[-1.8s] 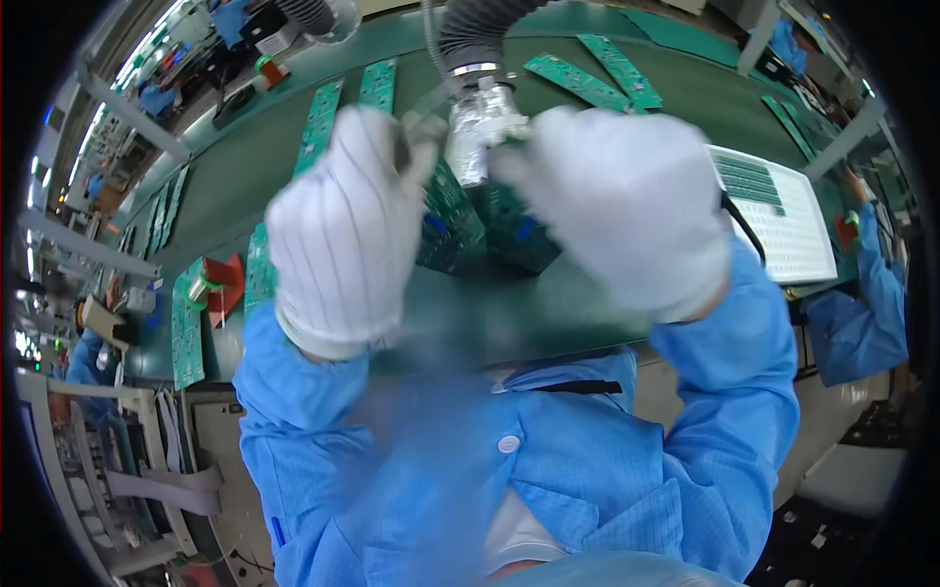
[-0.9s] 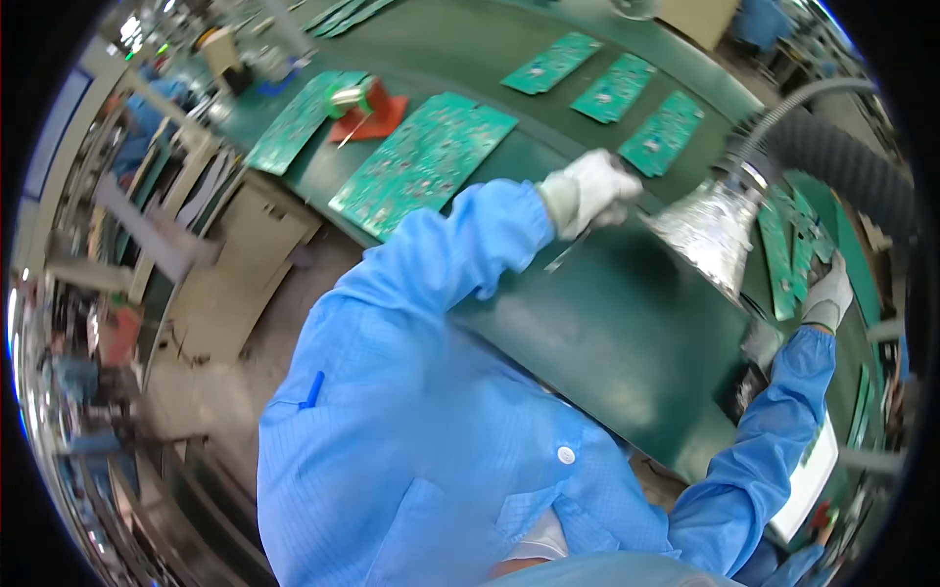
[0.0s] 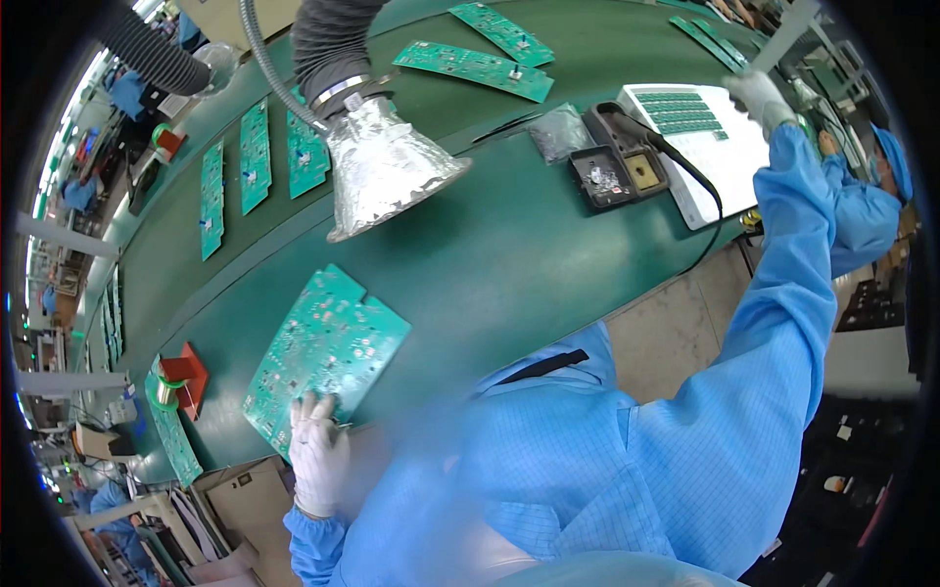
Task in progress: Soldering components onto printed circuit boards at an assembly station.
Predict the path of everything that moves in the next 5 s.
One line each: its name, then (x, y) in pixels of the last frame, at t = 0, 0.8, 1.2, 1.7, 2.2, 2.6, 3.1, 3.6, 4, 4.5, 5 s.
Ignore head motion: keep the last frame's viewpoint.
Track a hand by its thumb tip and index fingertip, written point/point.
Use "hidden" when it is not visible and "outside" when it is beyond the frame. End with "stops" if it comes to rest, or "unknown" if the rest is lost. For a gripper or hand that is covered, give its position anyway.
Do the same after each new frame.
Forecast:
wide green double circuit board panel: (323, 362) (424, 293) (427, 292) (406, 298) stops
rotary encoder with blue shaft: hidden hidden hidden (449, 276) (454, 238) (451, 225) (446, 230) (440, 235) (435, 241) (433, 243) (432, 235)
rotary encoder with blue shaft: hidden hidden hidden (422, 282) (431, 282) (393, 286) (433, 288) (438, 280) (436, 282) (438, 281) (466, 297)
thin solder wire: hidden hidden hidden (405, 251) (406, 248) (369, 251) (393, 254) (417, 258) (437, 260) (442, 259) (479, 275)
left hand: (337, 427)/(333, 411) (432, 366)/(417, 359) (461, 316)/(451, 309) (438, 282)/(429, 272) (451, 281)/(417, 270) (418, 281)/(384, 273) (449, 296)/(430, 283) (441, 291)/(431, 274) (439, 293)/(430, 279) (439, 290)/(428, 280) (467, 305)/(464, 287)
right hand: (718, 78)/(724, 86) (720, 127)/(720, 127) (693, 115)/(688, 99) (467, 306)/(482, 289) (460, 252)/(457, 235) (462, 233)/(461, 217) (456, 246)/(448, 230) (447, 238)/(439, 224) (444, 242)/(434, 227) (445, 246)/(431, 232) (436, 242)/(435, 220)

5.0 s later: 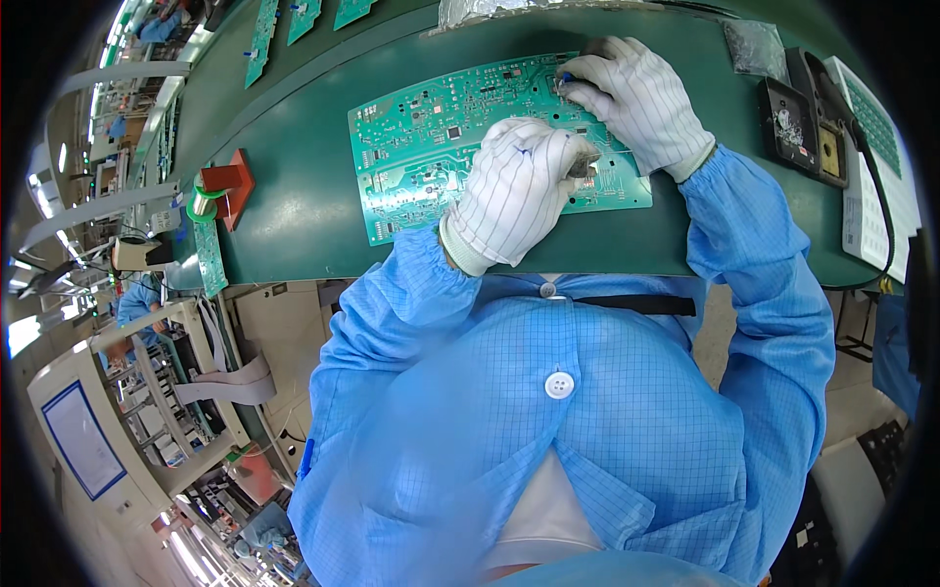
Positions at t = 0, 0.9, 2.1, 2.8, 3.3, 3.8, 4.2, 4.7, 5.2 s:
rotary encoder with blue shaft: (564, 81) (604, 117) stops
rotary encoder with blue shaft: (583, 172) (602, 205) (610, 213) stops
black soldering iron: (848, 117) (848, 117) (697, 208) (693, 206) (694, 204) (694, 204) (693, 205) (693, 205) (717, 238)
thin solder wire: (609, 153) hidden (609, 97) (610, 101) hidden hidden hidden (589, 86) (594, 84)
left hand: (580, 182)/(585, 160) (600, 212)/(609, 191) (587, 71)/(562, 57) (594, 74)/(569, 61) (594, 75)/(577, 63) (596, 85)/(575, 68) (602, 92)/(582, 73) (610, 119)/(546, 98) (612, 122)/(553, 102)
right hand: (566, 92)/(573, 66) (845, 173)/(837, 162) (669, 203)/(693, 188) (665, 200)/(687, 179) (665, 201)/(687, 182) (666, 202)/(687, 181) (665, 202)/(686, 181) (664, 205)/(685, 185) (702, 232)/(713, 218)

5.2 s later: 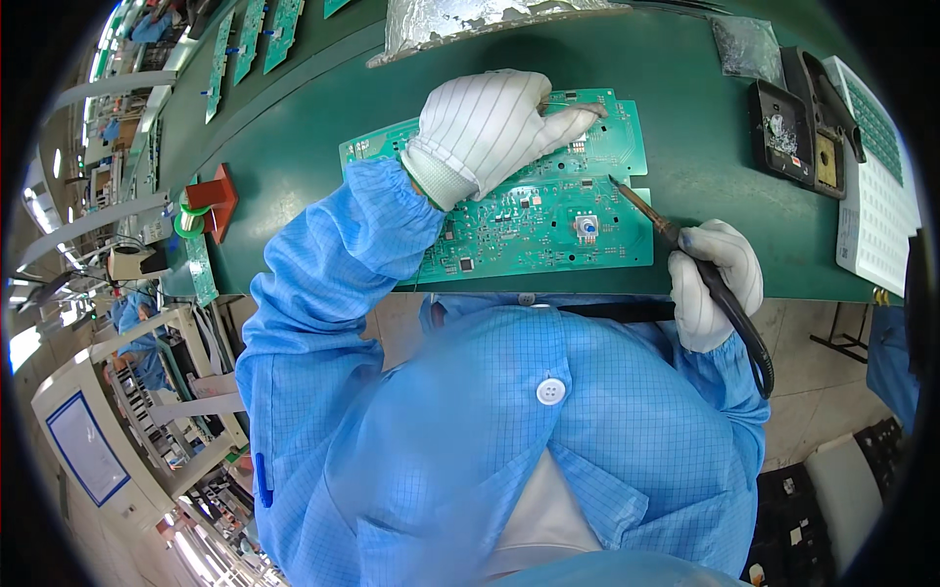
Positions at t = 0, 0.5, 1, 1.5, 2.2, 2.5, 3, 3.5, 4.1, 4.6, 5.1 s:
black soldering iron: (693, 258) (689, 257) (585, 250) (575, 242) (575, 243) (563, 249) (591, 260) (700, 180) (689, 192) (681, 196) (667, 210)
thin solder wire: (566, 92) (547, 92) (544, 128) (541, 131) (546, 134) (567, 83) (563, 82) (537, 156) (540, 154) (539, 149) (535, 155)
left hand: (584, 133)/(523, 113) (517, 117)/(516, 100) (506, 129)/(489, 123) (506, 135)/(494, 126) (522, 135)/(514, 126) (579, 112)/(534, 91) (591, 125)/(521, 93) (504, 158)/(491, 160) (509, 152)/(493, 154) (504, 138)/(493, 133) (499, 147)/(491, 138)
right hand: (679, 251)/(689, 238) (670, 253)/(679, 239) (575, 224)/(573, 214) (570, 210)/(562, 195) (569, 211)/(563, 195) (558, 219)/(552, 197) (582, 229)/(575, 215) (686, 177)/(684, 157) (682, 208)/(679, 183) (668, 218)/(666, 192) (653, 231)/(652, 204)

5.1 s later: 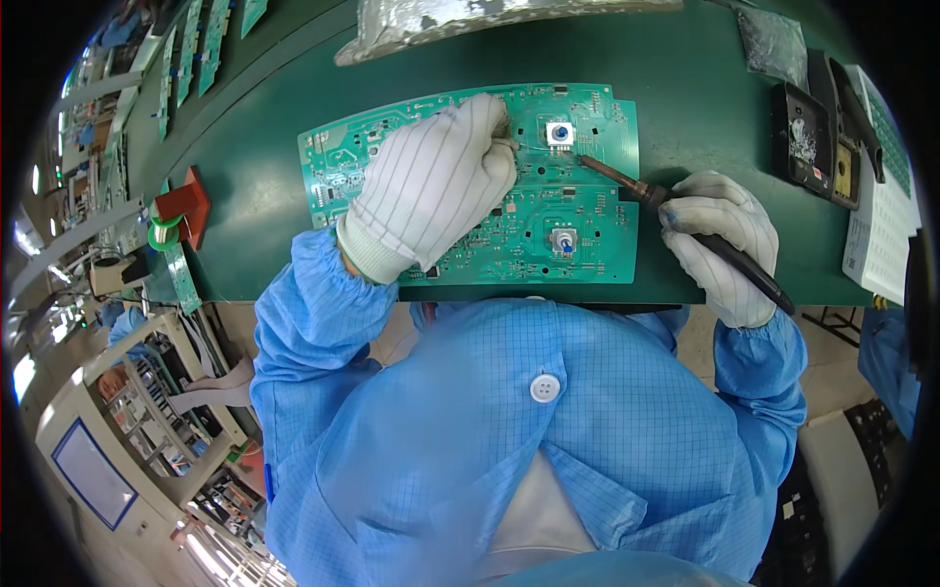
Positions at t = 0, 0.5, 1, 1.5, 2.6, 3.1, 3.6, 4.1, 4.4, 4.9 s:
black soldering iron: (684, 220) (681, 223) (680, 223) (674, 222) (673, 226) (662, 220) (684, 228) (712, 183) (697, 158) (788, 182)
thin solder wire: (538, 151) (540, 153) (544, 152) (542, 151) (540, 147) (541, 148) (545, 147) (556, 150) (540, 215) (546, 243)
left hand: (496, 141)/(486, 131) (505, 149)/(493, 134) (514, 157)/(501, 147) (508, 153)/(498, 149) (512, 152)/(494, 146) (515, 157)/(499, 149) (513, 150)/(496, 145) (516, 156)/(510, 123) (500, 223)/(495, 215) (498, 252)/(511, 239)
right hand: (667, 241)/(669, 214) (661, 247)/(671, 224) (653, 247)/(657, 227) (652, 246)/(653, 225) (656, 250)/(658, 229) (649, 248)/(641, 226) (662, 252)/(663, 231) (708, 209)/(708, 184) (691, 182)/(686, 155) (776, 196)/(788, 172)

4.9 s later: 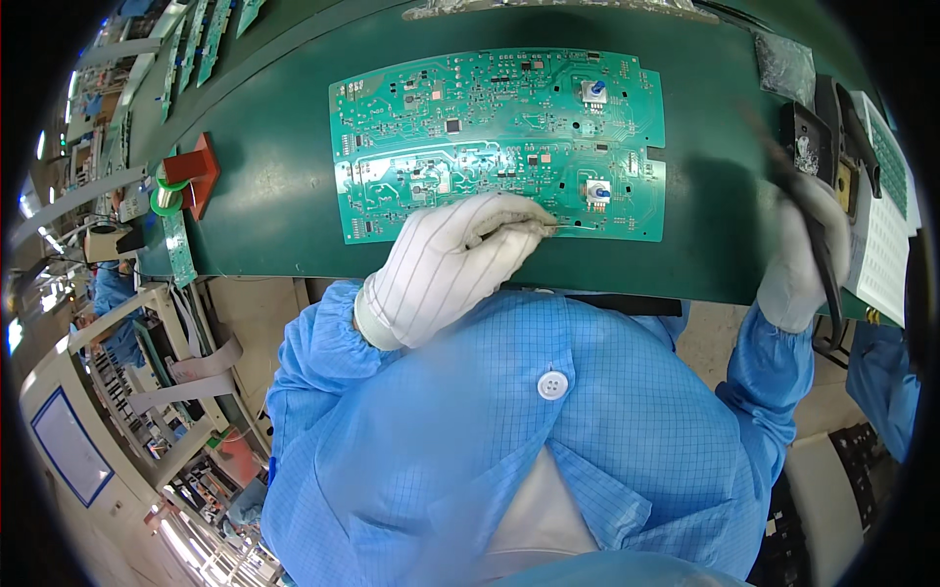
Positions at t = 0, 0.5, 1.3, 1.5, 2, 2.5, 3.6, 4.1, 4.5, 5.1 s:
black soldering iron: (793, 191) (747, 172) (696, 290) (681, 286) (674, 284) (673, 284) (670, 285) (685, 303) (612, 326) (589, 307)
thin solder wire: (574, 226) (568, 232) (605, 172) (612, 174) (611, 179) (613, 181) hidden hidden (567, 178) (570, 182)
left hand: (528, 230)/(539, 220) (529, 240)/(526, 230) (552, 147)/(537, 138) (586, 144)/(576, 126) (593, 155)/(579, 133) (597, 159)/(582, 138) (619, 197)/(533, 144) (590, 176)/(547, 145) (529, 171)/(511, 173) (539, 179)/(522, 168)
right hand: (782, 203)/(793, 181) (740, 200)/(737, 177) (680, 282)/(696, 285) (669, 277)/(681, 282) (657, 278)/(672, 279) (658, 277)/(671, 278) (657, 277)/(671, 275) (669, 294)/(683, 292) (603, 284)/(605, 296) (584, 268)/(581, 271)

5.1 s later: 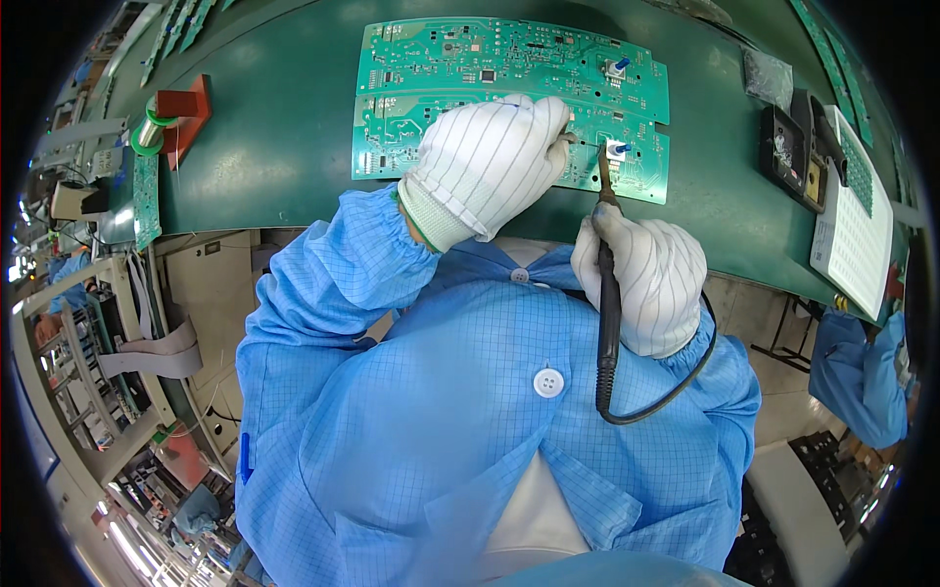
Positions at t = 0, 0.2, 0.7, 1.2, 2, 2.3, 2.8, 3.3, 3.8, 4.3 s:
black soldering iron: (608, 252) (608, 253) (608, 254) (608, 254) (600, 255) (680, 268) (722, 214) (715, 227) (705, 227) (700, 226)
thin solder wire: (587, 142) (591, 145) (587, 145) (589, 147) hidden hidden (590, 165) (590, 164) (590, 156) (585, 157)
left hand: (559, 138)/(545, 125) (558, 140)/(549, 130) (556, 143)/(548, 136) (556, 147)/(552, 136) (641, 151)/(564, 103) (630, 148)/(560, 106) (551, 163)/(536, 158) (558, 163)/(545, 155) (552, 151)/(555, 140) (546, 149)/(549, 140)
right hand: (601, 218)/(605, 213) (596, 221)/(606, 214) (596, 221)/(604, 214) (597, 219)/(605, 210) (594, 219)/(598, 210) (663, 239)/(677, 236) (716, 203)/(714, 193) (706, 234)/(710, 219) (691, 243)/(698, 224) (686, 245)/(692, 221)

